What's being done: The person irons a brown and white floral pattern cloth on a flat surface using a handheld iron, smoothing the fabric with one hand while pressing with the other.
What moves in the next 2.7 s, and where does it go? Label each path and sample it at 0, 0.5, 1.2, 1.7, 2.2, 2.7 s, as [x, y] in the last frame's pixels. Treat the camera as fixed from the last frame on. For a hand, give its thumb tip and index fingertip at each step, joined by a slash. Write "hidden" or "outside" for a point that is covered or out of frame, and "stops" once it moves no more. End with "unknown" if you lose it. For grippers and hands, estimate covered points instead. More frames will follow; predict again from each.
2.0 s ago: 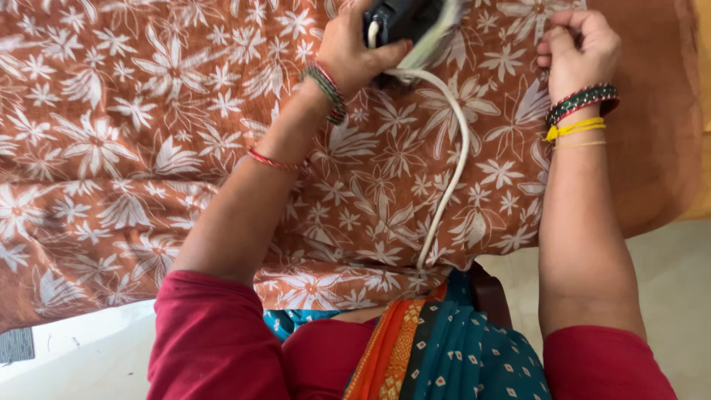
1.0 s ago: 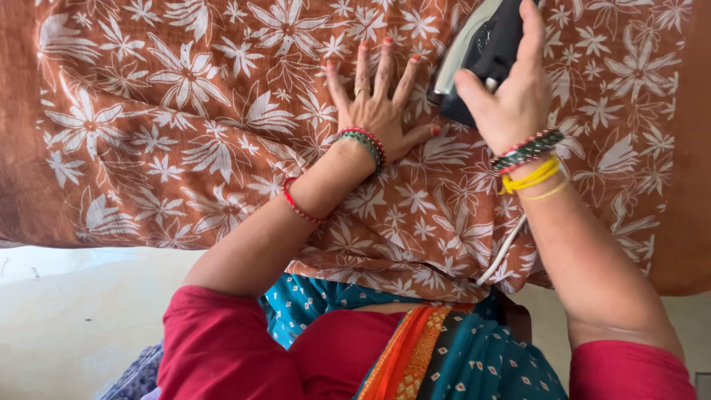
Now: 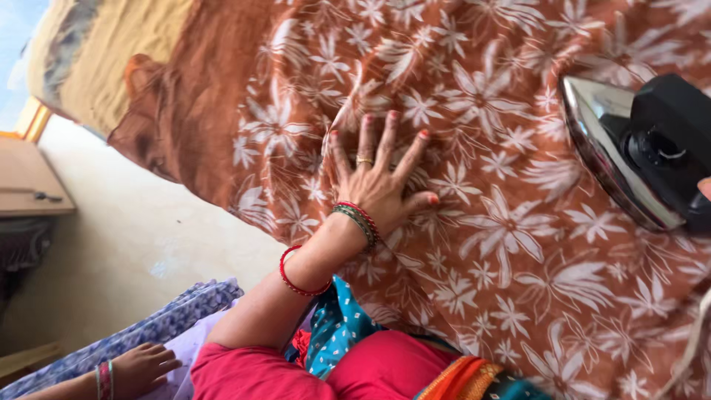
black and chrome electric iron: [650, 150] [593, 109] [595, 119] [574, 68] [574, 56] [504, 64]
brown and white floral cloth: [444, 178] [425, 181] [427, 174] [429, 158] [426, 170] [424, 178]
left hand: [440, 197]/[426, 127] [169, 142]/[131, 145] [166, 80]/[146, 64] [405, 19]/[391, 12] unknown
right hand: [632, 154]/[665, 103] [615, 139]/[649, 88] [623, 144]/[654, 94] [592, 92]/[627, 41] [600, 83]/[635, 27] [538, 78]/[567, 24]

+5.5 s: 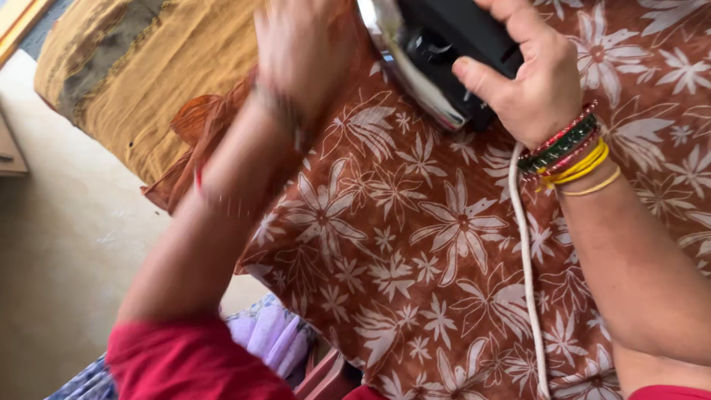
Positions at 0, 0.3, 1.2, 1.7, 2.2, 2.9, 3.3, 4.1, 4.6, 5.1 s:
black and chrome electric iron: [435, 50] [386, 62] [335, 111] [425, 147] [469, 166] [532, 200] [576, 216] [695, 298] [673, 283] [673, 283]
left hand: [383, 83]/outside [338, 152]/[277, 73] [339, 122]/[296, 78] [391, 164]/[385, 111] [428, 186]/[426, 136] [485, 207]/[482, 166] [443, 147]/[442, 102] [449, 157]/[445, 106] [495, 177]/[500, 123] [513, 186]/[503, 162]
right hand: [473, 58]/[488, 9] [413, 69]/[421, 24] [502, 190]/[515, 150] [521, 242]/[550, 183] [518, 244]/[551, 186] [598, 207]/[668, 173] [471, 257]/[518, 187] [608, 318]/[680, 265] [669, 341]/outside outside

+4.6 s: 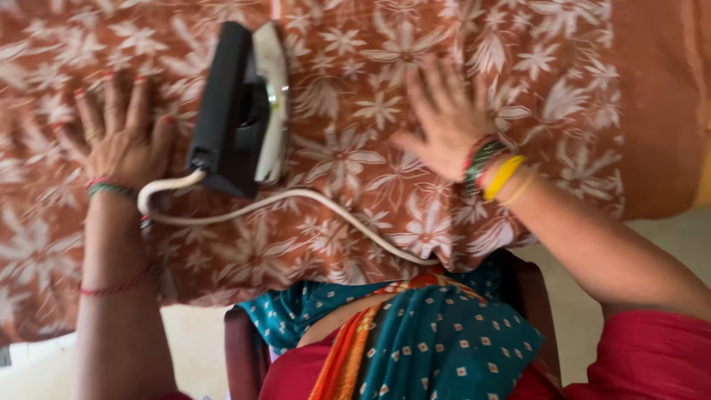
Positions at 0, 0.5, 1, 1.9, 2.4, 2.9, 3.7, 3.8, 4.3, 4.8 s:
black and chrome electric iron: [241, 109] [241, 109] [260, 96] [347, 80] [429, 66] [475, 34] [464, 54] [464, 54] [552, 14] outside
left hand: [172, 119]/[143, 76] [156, 118]/[169, 104] [249, 152]/[237, 95] [278, 109]/[253, 57] [266, 106]/[246, 56] [277, 102]/[254, 56] [433, 106]/[430, 26] [433, 110]/[430, 28] [426, 92]/[414, 33] [455, 93]/[456, 33]
right hand: [395, 136]/[415, 68] [546, 96]/[577, 46] [349, 134]/[346, 89] [329, 131]/[327, 80] [419, 118]/[431, 55] [509, 75]/[526, 20] [663, 40]/outside [502, 107]/[536, 32] [539, 67]/[551, 5] [653, 40]/outside

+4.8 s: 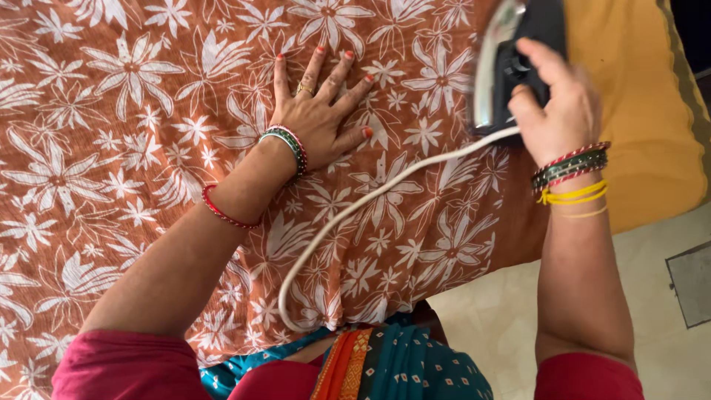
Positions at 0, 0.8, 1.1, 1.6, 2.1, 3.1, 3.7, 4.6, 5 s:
black and chrome electric iron: [518, 64] [465, 106] [463, 96] [467, 92] [398, 137] [440, 93] [429, 78] [313, 107] [314, 112]
left hand: [370, 128]/[370, 77] [460, 283]/[471, 227] [477, 228]/[476, 204] [543, 269]/[533, 247] [342, 202]/[311, 109] [362, 203]/[330, 99] [409, 261]/[409, 176] [410, 269]/[422, 205] [331, 110]/[336, 42]
right hand: [516, 95]/[519, 50] [507, 120]/[523, 51] [497, 113]/[494, 66] [507, 104]/[501, 57] [440, 149]/[444, 105] [489, 106]/[486, 68] [469, 90]/[482, 60] [382, 70]/[372, 40] [420, 87]/[415, 82]

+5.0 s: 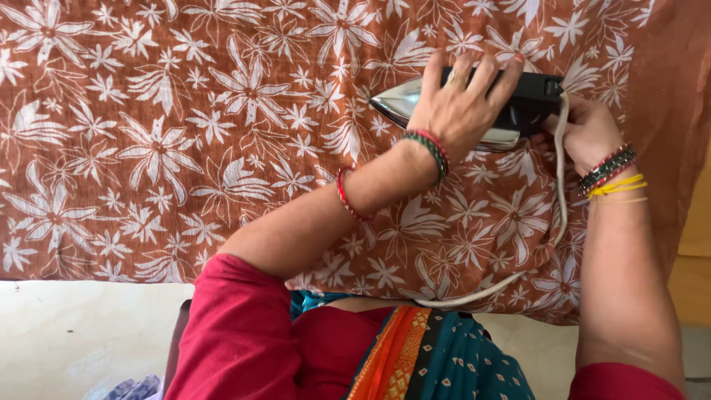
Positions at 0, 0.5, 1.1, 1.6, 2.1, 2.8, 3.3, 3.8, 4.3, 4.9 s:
black and chrome electric iron: [472, 106] [431, 73] [402, 75] [398, 86] [340, 78] [324, 47] [253, 16] [172, 8] outside outside
left hand: [480, 109]/[519, 52] [433, 63]/[447, 21] [306, 92]/[289, 39] [269, 90]/[230, 28] [269, 101]/[223, 32] [118, 43]/outside [125, 47]/outside [183, 62]/[138, 33] [242, 50]/[200, 21] [69, 45]/[35, 11]
right hand: [546, 116]/[542, 111] [553, 106]/[547, 107] [476, 98]/[492, 55] [422, 102]/[429, 62] [371, 80]/[377, 47] [345, 52]/[356, 10] [266, 11]/outside [284, 16]/outside [284, 25]/[280, 15] [293, 34]/[288, 26]

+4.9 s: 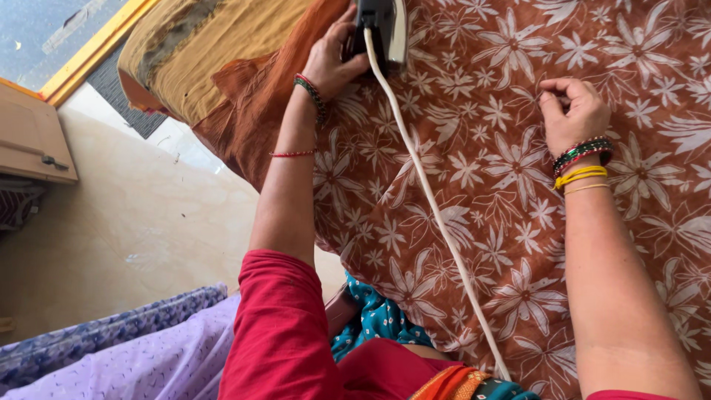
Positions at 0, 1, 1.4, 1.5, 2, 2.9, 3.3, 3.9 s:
black and chrome electric iron: [378, 24] [344, 47] [336, 45] [326, 55] [330, 62] [372, 65] [428, 107] [427, 106]
left hand: [369, 58]/[359, 29] [270, 57]/[266, 33] [294, 72]/[288, 49] [293, 72]/[286, 47] [276, 41]/[270, 22] [368, 83]/[348, 70] [396, 114]/[394, 97] [331, 88]/[309, 56]
right hand: [546, 98]/[546, 90] [412, 77]/[418, 58] [331, 72]/[354, 15] [338, 86]/[347, 23] [406, 135]/[417, 93] [485, 165]/[506, 130] [480, 166]/[502, 128] [397, 122]/[417, 88]

